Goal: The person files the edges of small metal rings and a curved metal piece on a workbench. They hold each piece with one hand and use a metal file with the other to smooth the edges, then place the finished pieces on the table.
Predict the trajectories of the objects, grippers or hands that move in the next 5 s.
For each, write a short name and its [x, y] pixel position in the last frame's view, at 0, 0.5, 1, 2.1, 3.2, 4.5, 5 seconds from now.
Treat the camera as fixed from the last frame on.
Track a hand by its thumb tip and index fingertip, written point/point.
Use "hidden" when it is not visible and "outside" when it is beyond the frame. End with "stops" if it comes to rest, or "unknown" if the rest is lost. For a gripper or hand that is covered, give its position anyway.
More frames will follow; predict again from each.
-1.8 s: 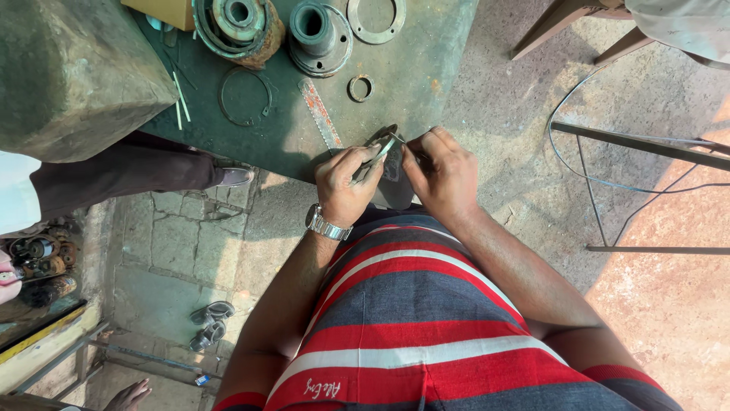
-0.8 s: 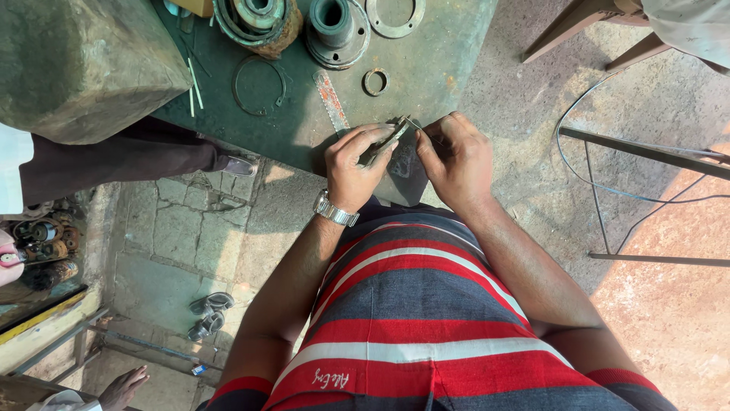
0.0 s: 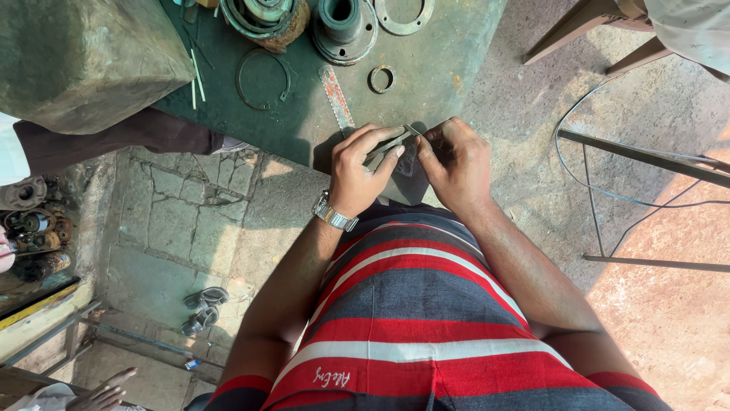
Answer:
small thin metal file: [417, 135] [418, 135] [406, 148] [404, 156] [408, 147] [408, 144] [416, 142]
left hand: [399, 149]/[397, 130] [392, 147]/[391, 129] [392, 144]/[389, 130] [389, 150]/[386, 140] [382, 156]/[378, 150] [387, 145]/[382, 135] [391, 151]/[389, 138]
right hand: [418, 143]/[430, 143] [418, 143]/[428, 143] [406, 155]/[416, 152] [404, 158]/[414, 156] [400, 160]/[414, 159] [401, 154]/[412, 153] [409, 156]/[421, 153]

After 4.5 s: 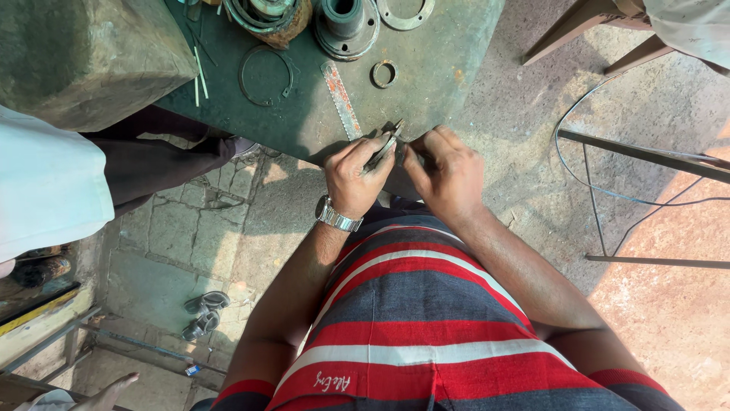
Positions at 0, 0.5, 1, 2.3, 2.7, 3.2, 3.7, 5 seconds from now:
dark round metal flange plate with holes: [382, 148] [390, 153] [391, 158] [359, 145] [392, 208] [439, 161] [429, 74] outside
small thin metal file: [411, 146] [419, 144] [415, 152] [450, 117] [487, 114] [470, 154] [490, 90] [442, 144]
left hand: [389, 147]/[384, 137] [394, 153]/[392, 140] [394, 157]/[390, 147] [367, 143]/[365, 137] [408, 225]/[411, 209] [435, 200]/[425, 195] [383, 151]/[371, 146] outside
right hand: [404, 156]/[415, 155] [412, 158]/[424, 155] [412, 159]/[422, 156] [451, 125]/[460, 131] [488, 117]/[490, 123] [475, 134]/[468, 135] [454, 88]/[460, 102] [425, 132]/[423, 132]

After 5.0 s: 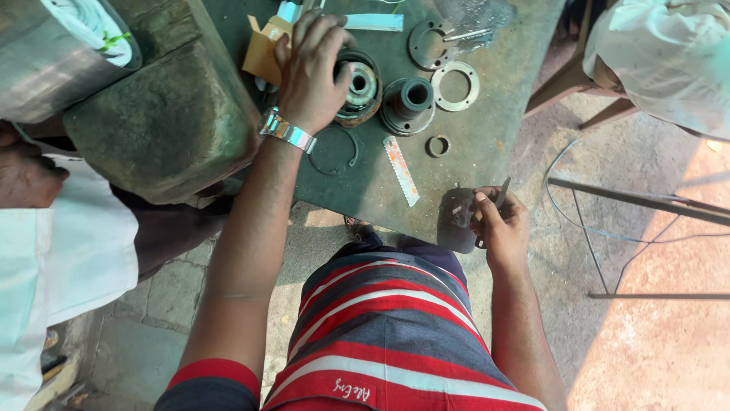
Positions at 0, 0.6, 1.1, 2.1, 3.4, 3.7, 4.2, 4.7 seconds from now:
small thin metal file: [496, 205] [505, 221] [503, 213] [510, 209] [509, 191] [500, 196] stops
shiny C-shaped metal snap ring: hidden [396, 196] [438, 198] [466, 193] [461, 186] stops
left hand: [355, 63]/[350, 41] [399, 181]/[397, 177] [439, 216]/[445, 179] [470, 222]/[469, 173] [471, 215]/[457, 162] stops
right hand: [480, 196]/[477, 196] [517, 207]/[494, 202] [504, 212]/[497, 205] [500, 205]/[503, 202] [513, 196]/[505, 186] [502, 205]/[491, 190] [496, 209]/[487, 192] [497, 201]/[491, 191]

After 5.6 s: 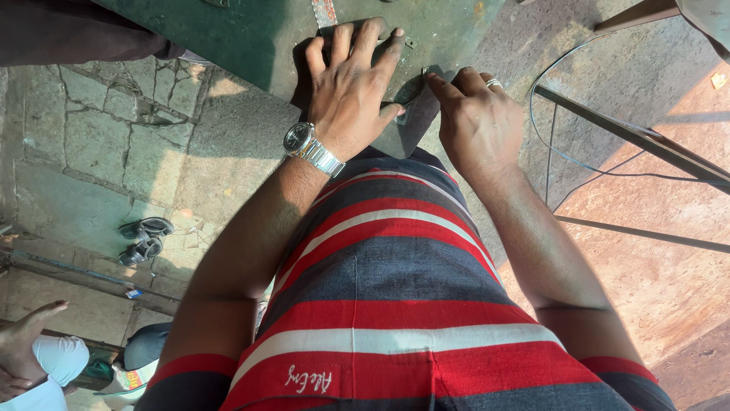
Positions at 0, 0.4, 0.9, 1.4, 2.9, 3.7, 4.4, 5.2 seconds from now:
small thin metal file: [432, 80] [444, 72] [441, 87] [438, 83] [440, 70] [437, 78] [420, 100] [443, 70]
left hand: [400, 109]/[400, 34] [401, 107]/[399, 32] [399, 110]/[401, 33] [398, 108]/[401, 31] [395, 106]/[393, 28] [396, 104]/[393, 27] [396, 101]/[389, 22] [386, 101]/[385, 32]
right hand: [453, 97]/[431, 74] [440, 75]/[433, 66] [445, 95]/[437, 83] [437, 83]/[436, 81] [441, 76]/[444, 73] [429, 91]/[435, 91] [415, 102]/[421, 99] [445, 78]/[445, 68]

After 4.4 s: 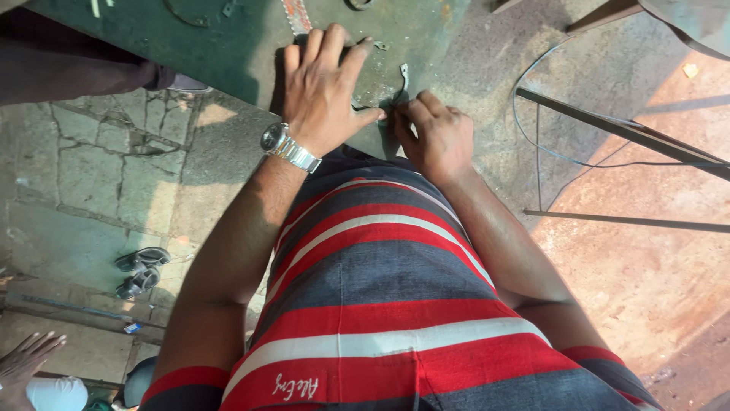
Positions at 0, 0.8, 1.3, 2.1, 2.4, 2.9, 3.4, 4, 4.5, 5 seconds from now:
small thin metal file: [404, 113] [422, 84] [420, 96] [415, 99] [413, 103] [420, 98] [423, 92] [418, 95] [446, 82] [430, 68]
shiny C-shaped metal snap ring: [375, 75] [380, 76] [385, 63] [383, 67] [382, 69] [384, 69] [383, 68] [384, 68] [380, 61] [384, 55]
left hand: [380, 116]/[368, 43] [371, 116]/[364, 52] [381, 110]/[365, 46] [382, 105]/[372, 33] [382, 107]/[371, 37] [383, 110]/[372, 37] [383, 108]/[377, 32] [385, 106]/[378, 33] [391, 101]/[356, 34] [377, 90]/[387, 24]
right hand: [399, 115]/[404, 112] [426, 91]/[424, 82] [416, 100]/[419, 100] [411, 99]/[416, 103] [408, 101]/[411, 105] [424, 101]/[418, 96] [419, 95]/[418, 96] [417, 96]/[416, 96] [439, 89]/[444, 78] [430, 69]/[431, 65]

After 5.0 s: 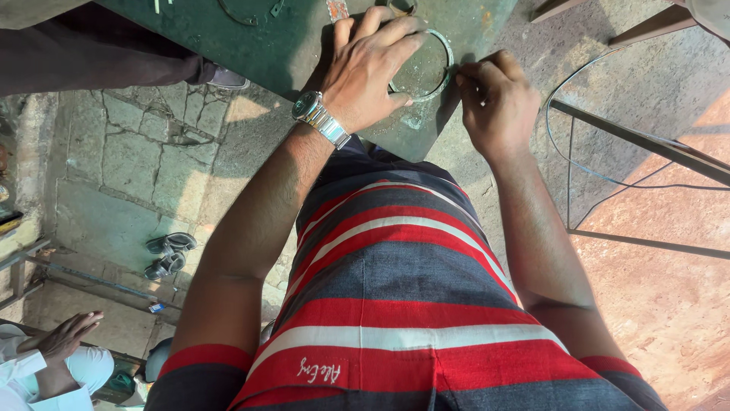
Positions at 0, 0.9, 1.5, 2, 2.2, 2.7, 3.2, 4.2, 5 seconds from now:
small thin metal file: [463, 78] [454, 97] [461, 94] [448, 104] [437, 110] [470, 87] [459, 104] [437, 111] [441, 106]
shiny C-shaped metal snap ring: [419, 64] [415, 71] [418, 71] [415, 69] [413, 67] [425, 99] [413, 104] [406, 81] [408, 78]
left hand: [409, 97]/[424, 35] [409, 106]/[425, 38] [412, 106]/[426, 35] [411, 106]/[420, 33] [410, 108]/[417, 33] [420, 94]/[403, 21] [413, 144]/[422, 69] [403, 113]/[417, 49] [407, 111]/[419, 44]
right hand: [463, 79]/[464, 76] [446, 97]/[450, 92] [452, 95]/[453, 93] [442, 101]/[445, 95] [436, 106]/[437, 100] [470, 90]/[473, 88] [447, 102]/[452, 99] [433, 112]/[437, 109] [435, 109]/[436, 102]

